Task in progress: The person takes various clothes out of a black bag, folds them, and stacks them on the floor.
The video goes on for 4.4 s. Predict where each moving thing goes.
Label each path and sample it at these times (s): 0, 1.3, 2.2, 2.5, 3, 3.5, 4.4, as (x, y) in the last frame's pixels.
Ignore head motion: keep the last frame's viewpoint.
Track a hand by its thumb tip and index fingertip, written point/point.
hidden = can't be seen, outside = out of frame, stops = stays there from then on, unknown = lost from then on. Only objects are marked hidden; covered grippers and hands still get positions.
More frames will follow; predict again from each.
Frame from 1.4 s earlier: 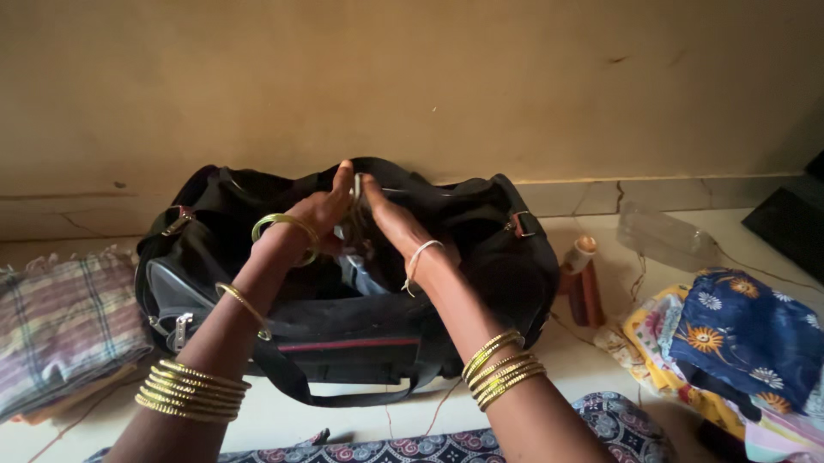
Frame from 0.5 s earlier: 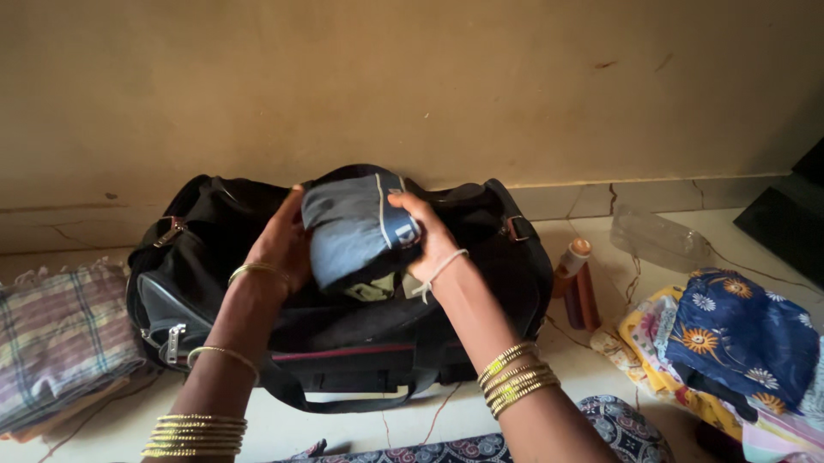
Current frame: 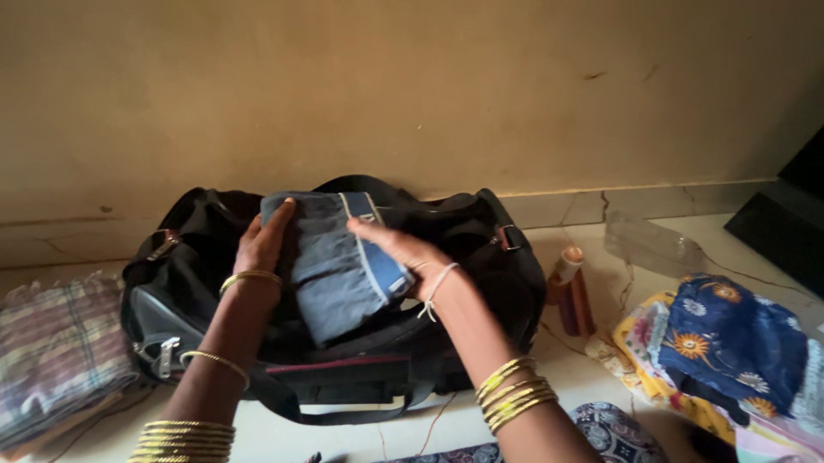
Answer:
folded blue underwear: (337, 264) (628, 231) (731, 271) (698, 303) (735, 301) (709, 301) (703, 304)
left hand: (287, 205)/(293, 209) (586, 194)/(598, 207) (696, 259)/(658, 235) (674, 296)/(643, 268) (697, 277)/(689, 233) (714, 309)/(705, 292) (702, 306)/(697, 288)
right hand: (354, 227)/(350, 244) (660, 209)/(660, 195) (755, 271)/(766, 255) (719, 301)/(740, 283) (758, 290)/(794, 268) (716, 309)/(724, 292) (712, 304)/(719, 291)

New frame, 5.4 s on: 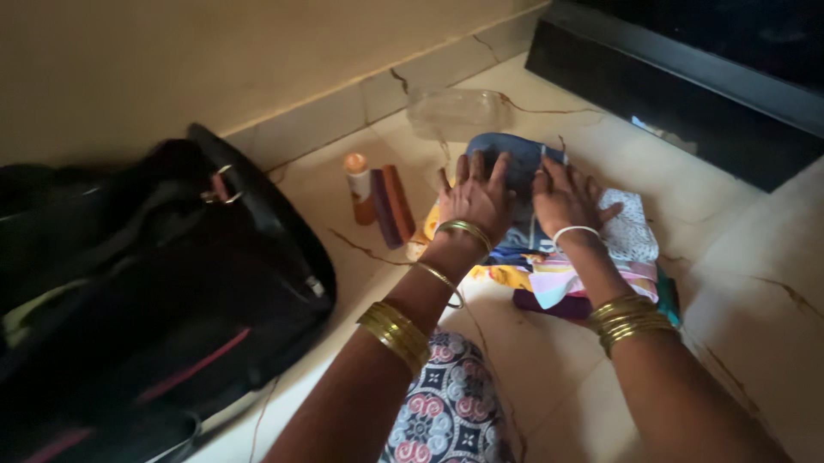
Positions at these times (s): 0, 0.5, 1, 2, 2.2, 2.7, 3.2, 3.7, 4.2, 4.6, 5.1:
light green cloth: (32, 313) (32, 313) (32, 313) (12, 307) (7, 310) outside outside outside outside outside outside
brown and cream garment: hidden (158, 260) (158, 260) (189, 273) (202, 269) (195, 279) (138, 299) (116, 310) (85, 318) (65, 321) (140, 287)
left hand: (510, 193)/(506, 153) (232, 102)/(231, 67) (76, 240)/(62, 252) (132, 296)/(92, 281) (146, 301)/(122, 282) (81, 293)/(56, 285) (19, 290)/(34, 281) (23, 241)/(44, 232) (13, 243)/(47, 242) (50, 246)/(63, 246) (91, 340)/(41, 298)
right hand: (541, 175)/(549, 157) (532, 156)/(545, 120) (142, 188)/(150, 190) (190, 275)/(206, 211) (209, 255)/(233, 206) (220, 248)/(236, 224) (162, 271)/(163, 228) (115, 269)/(147, 218) (124, 272)/(90, 248) (118, 272)/(81, 226) (168, 238)/(198, 189)

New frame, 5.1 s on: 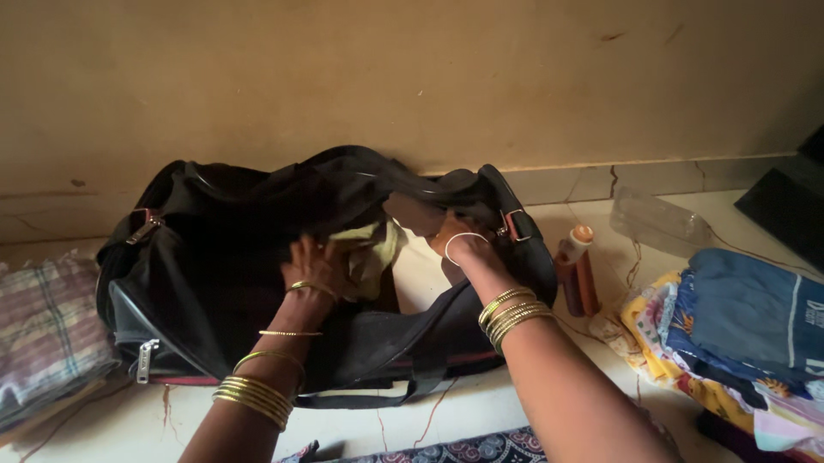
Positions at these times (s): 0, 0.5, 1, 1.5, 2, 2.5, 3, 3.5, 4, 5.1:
dark grey striped cloth: hidden hidden hidden hidden hidden (291, 249) (285, 255) (285, 258) (289, 256) (308, 197)
light green cloth: (364, 257) (368, 255) (359, 253) (359, 253) (359, 253) (359, 253) (347, 256) (344, 255) (346, 255) hidden
brown and cream garment: (421, 264) (431, 250) (426, 271) (430, 251) (422, 258) stops
left hand: (356, 286)/(337, 243) (337, 251)/(322, 240) (338, 262)/(331, 249) (301, 269)/(287, 238) (334, 269)/(314, 225) (268, 236)/(274, 217) (259, 228)/(243, 234) (239, 243)/(232, 240) (243, 237)/(262, 230) (224, 186)/(242, 197)
right hand: (426, 233)/(452, 205) (445, 213)/(459, 214) (422, 265)/(427, 237) (389, 300)/(375, 273) (423, 137)/(413, 138) (408, 178)/(416, 175) (381, 259)/(385, 227) (373, 258)/(376, 230) (365, 243)/(368, 221) (307, 191)/(333, 166)

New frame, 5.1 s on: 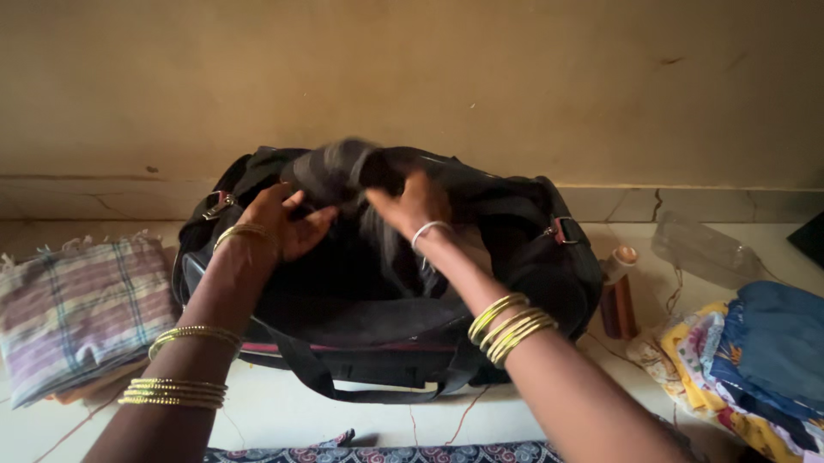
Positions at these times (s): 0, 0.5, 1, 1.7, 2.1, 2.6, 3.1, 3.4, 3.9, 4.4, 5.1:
dark grey striped cloth: (364, 199) (415, 155) (331, 211) (342, 233) (355, 238) (368, 241) (381, 238) (387, 232) (384, 230) (409, 211) (392, 224)
left hand: (291, 186)/(305, 196) (332, 175)/(364, 208) (308, 191)/(355, 192) (314, 204)/(348, 200) (317, 203)/(349, 199) (298, 226)/(325, 225) (295, 154)/(334, 169) (291, 154)/(343, 177) (324, 237)/(353, 198) (343, 151)/(323, 133) (324, 204)/(337, 201)
right hand: (368, 193)/(391, 172) (456, 96)/(475, 107) (380, 280)/(368, 207) (364, 191)/(380, 167) (401, 192)/(439, 185) (431, 222)/(441, 214) (460, 211)/(456, 191) (472, 202)/(463, 199) (460, 216)/(455, 184) (475, 196)/(497, 152) (440, 218)/(440, 217)

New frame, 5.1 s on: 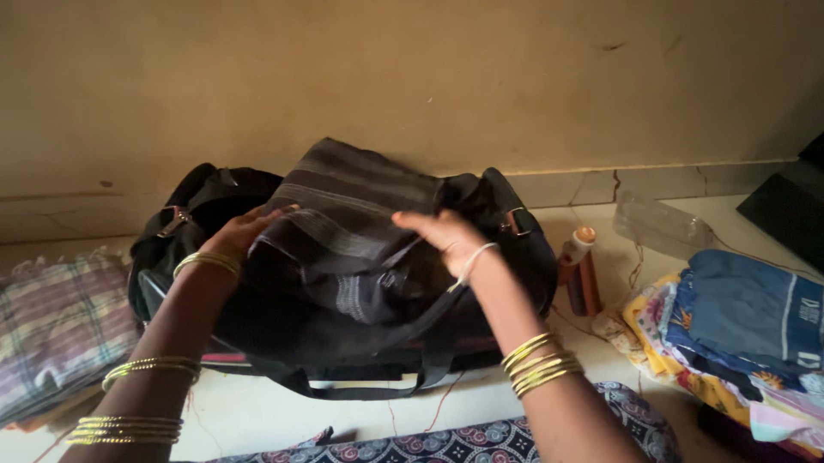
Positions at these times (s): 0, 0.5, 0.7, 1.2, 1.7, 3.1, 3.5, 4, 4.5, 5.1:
dark grey striped cloth: (350, 225) (361, 228) (357, 231) (364, 215) (199, 139) (81, 320) (85, 298) (78, 305) (78, 315) (78, 315)
left hand: (279, 210)/(293, 206) (303, 210)/(289, 208) (303, 223)/(291, 212) (303, 209)/(306, 197) (37, 171)/(19, 137) outside outside outside (58, 328)/(11, 308) (60, 332)/(12, 308)
right hand: (396, 216)/(398, 214) (429, 207)/(448, 181) (398, 220)/(428, 175) (410, 214)/(423, 175) (210, 133)/(224, 62) (95, 294)/(112, 255) (114, 275)/(119, 245) (64, 306)/(62, 271) (82, 330)/(77, 290) (92, 344)/(88, 297)

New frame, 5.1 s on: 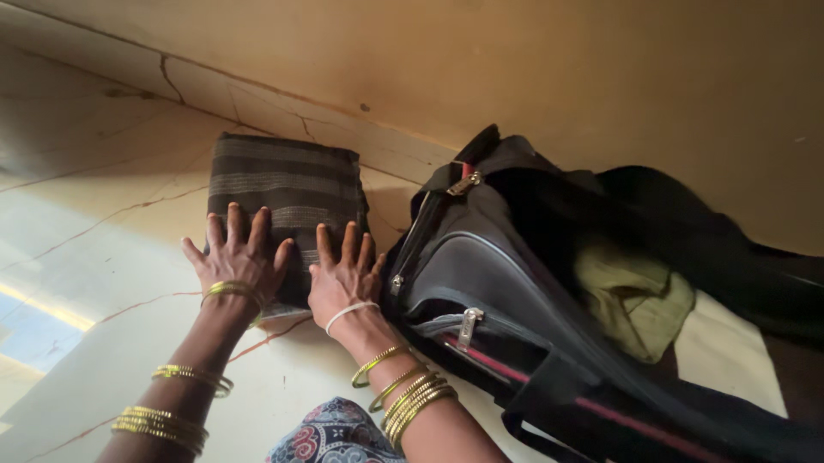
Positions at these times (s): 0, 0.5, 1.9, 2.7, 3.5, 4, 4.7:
black duffel bag: (618, 315) (618, 315) (618, 315) (590, 334) (542, 309) (566, 315) (559, 310)
light green cloth: (635, 301) (635, 301) (635, 301) (604, 296) (603, 298) (615, 296) (588, 295)
brown and cream garment: (727, 354) (727, 354) (714, 357) (739, 351) (696, 334) (677, 328) (708, 350)
left hand: (289, 246)/(261, 207) (292, 215)/(268, 169) (562, 364)/(545, 349) (565, 236)/(557, 223) (571, 216)/(549, 218) (625, 177)/(602, 185) (602, 183)/(592, 194)
right hand: (313, 271)/(323, 224) (314, 206)/(315, 203) (673, 417)/(635, 377) (800, 287)/(806, 268) (702, 313)/(728, 304) (693, 305)/(717, 307) (711, 330)/(682, 269)

